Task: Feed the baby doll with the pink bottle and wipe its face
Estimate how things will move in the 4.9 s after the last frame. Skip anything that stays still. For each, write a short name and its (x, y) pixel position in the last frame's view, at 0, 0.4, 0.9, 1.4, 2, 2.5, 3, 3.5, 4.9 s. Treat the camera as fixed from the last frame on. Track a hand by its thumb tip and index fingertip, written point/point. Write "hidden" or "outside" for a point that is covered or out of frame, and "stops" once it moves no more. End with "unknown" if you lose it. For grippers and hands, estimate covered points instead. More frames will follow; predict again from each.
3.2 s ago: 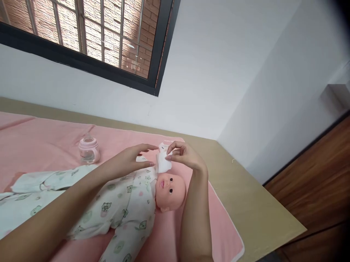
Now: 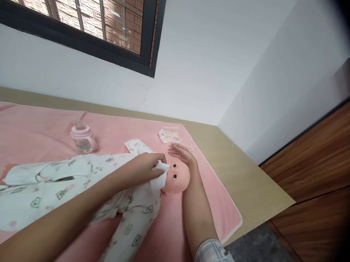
white folded wipe: (160, 176) (160, 176) (158, 172) (158, 166) (161, 165) (164, 172) (163, 168) (161, 176) (162, 167)
left hand: (161, 169)/(162, 171) (159, 170)/(161, 173) (158, 167)/(158, 170) (159, 162)/(160, 166) (161, 161)/(165, 164) (164, 169)/(168, 171) (163, 164)/(167, 165) (158, 172)/(160, 175) (159, 164)/(158, 169)

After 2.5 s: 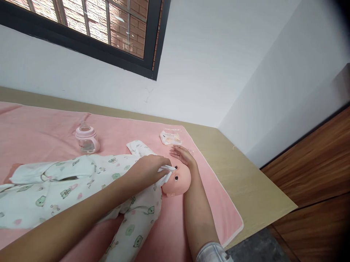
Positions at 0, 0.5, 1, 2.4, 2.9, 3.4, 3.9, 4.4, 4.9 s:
white folded wipe: (166, 173) (165, 170) (164, 177) (164, 168) (166, 172) (166, 170) (157, 159) (149, 156) (147, 154)
left hand: (166, 170)/(169, 172) (165, 165)/(169, 166) (160, 173)/(162, 177) (160, 165)/(160, 170) (166, 167)/(169, 170) (169, 166)/(169, 169) (158, 158)/(165, 148) (151, 153)/(152, 146) (147, 139)/(148, 145)
right hand: (175, 148)/(175, 146) (175, 147)/(174, 146) (175, 147)/(174, 146) (175, 147)/(174, 146) (175, 147)/(174, 146) (175, 147)/(174, 146) (176, 146)/(175, 145) (169, 143)/(167, 141) (149, 153)/(152, 150)

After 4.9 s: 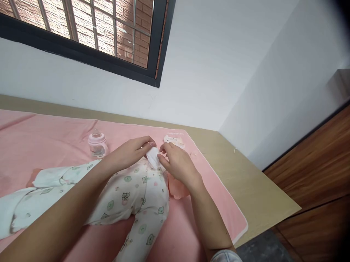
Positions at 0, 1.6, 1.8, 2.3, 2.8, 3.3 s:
white folded wipe: (154, 158) (176, 142) stops
pink baby bottle: (98, 145) (98, 145) (98, 145) (98, 144) (100, 134) (156, 145)
clear bottle cap: (194, 155) hidden hidden (192, 154) (197, 148) (186, 135)
left hand: (156, 143)/(156, 149) (96, 130)/(94, 126) (96, 135)/(90, 125) (96, 148)/(99, 138) (105, 137)/(103, 127) (154, 152)/(154, 125)
right hand: (158, 156)/(160, 154) (183, 144)/(182, 143) (189, 145)/(188, 145) (189, 155)/(196, 150) (191, 147)/(198, 144) (184, 139)/(195, 123)

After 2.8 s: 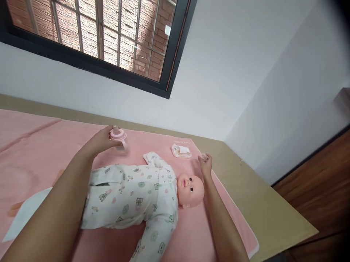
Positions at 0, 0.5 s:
pink baby bottle: (119, 140) (169, 153)
clear bottle cap: (205, 157) (201, 146)
left hand: (123, 143)/(122, 134) (168, 159)/(169, 134)
right hand: (199, 156)/(205, 154) (198, 149)/(207, 135)

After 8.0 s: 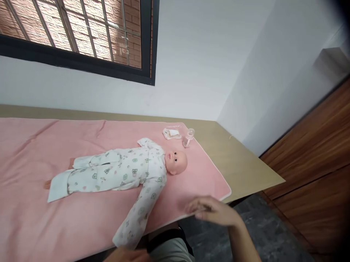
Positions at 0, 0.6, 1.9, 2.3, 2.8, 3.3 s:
pink baby bottle: (188, 139) (187, 139) (158, 134) (155, 138) (120, 132) (116, 140)
clear bottle cap: (191, 132) (190, 132) (163, 125) (170, 126) (183, 139) (182, 143)
right hand: (196, 215)/(187, 211) (186, 136)/(197, 127) (150, 140)/(167, 119) (166, 129)/(176, 116) (182, 140)/(185, 135) (183, 140)/(186, 139)

